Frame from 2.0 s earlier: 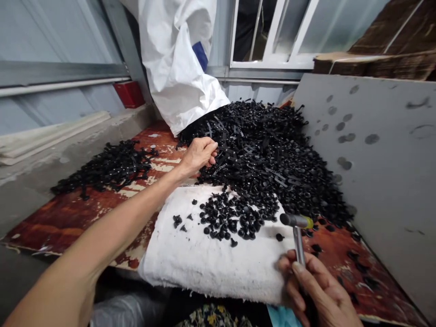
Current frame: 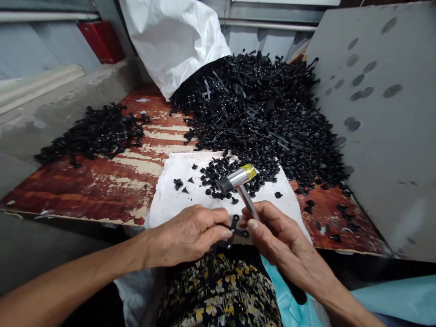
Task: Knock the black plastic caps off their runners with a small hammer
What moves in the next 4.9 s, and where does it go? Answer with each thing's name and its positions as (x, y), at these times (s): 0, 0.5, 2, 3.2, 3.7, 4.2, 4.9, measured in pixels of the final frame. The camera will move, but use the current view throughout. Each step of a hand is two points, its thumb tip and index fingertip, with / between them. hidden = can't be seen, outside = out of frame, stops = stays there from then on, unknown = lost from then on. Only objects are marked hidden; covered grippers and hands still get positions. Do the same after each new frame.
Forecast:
small hammer with yellow and black tips: (252, 211) (271, 227) (278, 229) (285, 207) (293, 216) (266, 217) (275, 208)
black plastic runner: (230, 233) (218, 219) (229, 220) (229, 221) (242, 228) (253, 237) (248, 215)
left hand: (228, 232)/(227, 246) (224, 214)/(214, 226) (235, 204)/(225, 217) (233, 209)/(225, 221) (243, 223)/(237, 236) (250, 231)/(248, 242) (271, 213)/(246, 208)
right hand: (248, 219)/(243, 224) (281, 242)/(265, 217) (281, 239)/(268, 220) (295, 226)/(280, 195) (291, 227)/(281, 201) (261, 222)/(256, 213) (272, 209)/(263, 202)

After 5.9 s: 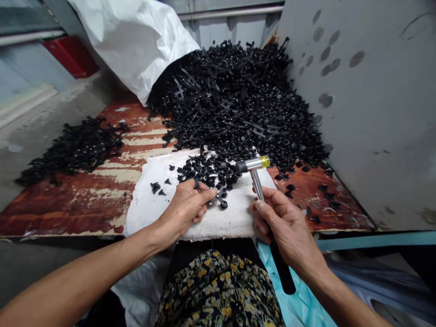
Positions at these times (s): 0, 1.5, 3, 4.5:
small hammer with yellow and black tips: (260, 197) (257, 198) (257, 198) (270, 201)
black plastic runner: (211, 195) (210, 198) (216, 217) (217, 208)
left hand: (215, 188)/(205, 190) (216, 189)/(206, 189) (220, 204)/(216, 208) (224, 193)/(221, 201)
right hand: (254, 200)/(252, 194) (252, 199)/(248, 194) (273, 213)/(251, 189) (276, 212)/(264, 192)

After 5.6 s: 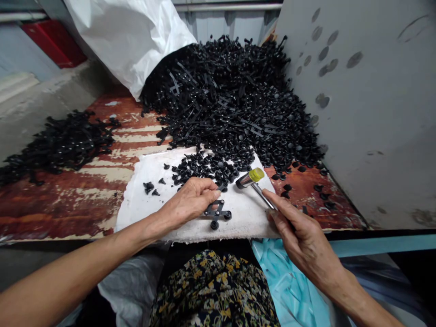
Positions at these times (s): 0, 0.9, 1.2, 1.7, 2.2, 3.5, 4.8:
small hammer with yellow and black tips: (267, 201) (246, 191) (243, 190) (267, 187) (249, 210) (261, 202) (251, 198)
black plastic runner: (213, 210) (212, 210) (211, 209) (212, 209) (230, 231) (205, 206) (202, 205)
left hand: (220, 194)/(217, 203) (214, 195)/(207, 205) (215, 196)/(207, 205) (214, 196)/(208, 206) (231, 221)/(227, 232) (221, 201)/(203, 211) (214, 197)/(203, 206)
right hand: (274, 213)/(260, 191) (270, 215)/(245, 185) (270, 215)/(245, 186) (280, 214)/(265, 180) (240, 217)/(240, 213) (253, 203)/(250, 210) (250, 204)/(241, 185)

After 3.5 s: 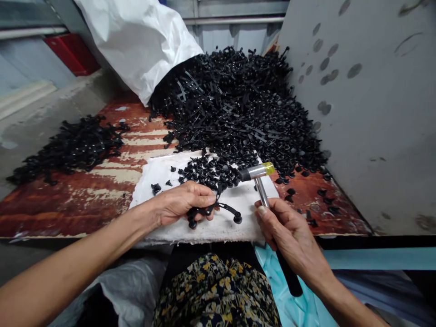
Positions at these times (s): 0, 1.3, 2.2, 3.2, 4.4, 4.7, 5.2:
small hammer with yellow and black tips: (266, 204) (256, 200) (262, 197) (262, 198) (237, 191) (245, 194) (269, 190)
left hand: (227, 202)/(210, 212) (220, 199)/(209, 207) (225, 195)/(214, 202) (223, 197)/(214, 205) (210, 201)/(206, 205) (214, 201)/(208, 208) (104, 114)/(90, 108)
right hand: (258, 206)/(255, 213) (255, 206)/(246, 187) (266, 203)/(255, 190) (266, 203)/(255, 190) (264, 209)/(237, 183) (262, 209)/(243, 189) (269, 194)/(266, 184)

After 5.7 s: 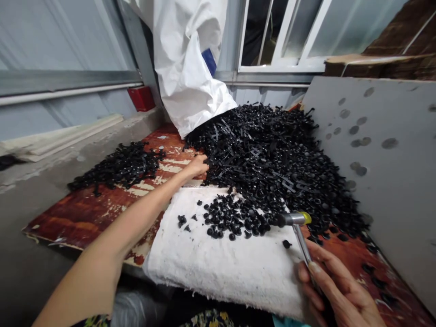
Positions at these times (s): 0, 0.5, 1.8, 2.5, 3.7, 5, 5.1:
small hammer with yellow and black tips: (312, 258) (318, 261) (260, 262) (260, 271) (277, 261) (276, 257) (275, 257)
black plastic runner: hidden (231, 184) (231, 269) (236, 292) (210, 271) (221, 271) (233, 268)
black plastic runner: hidden (244, 185) (239, 195) stops
left hand: (208, 172)/(211, 167) (237, 191)/(239, 186) (239, 259)/(227, 256) (233, 292)/(234, 304) (227, 271)/(211, 273) (225, 254)/(219, 269) (231, 253)/(225, 267)

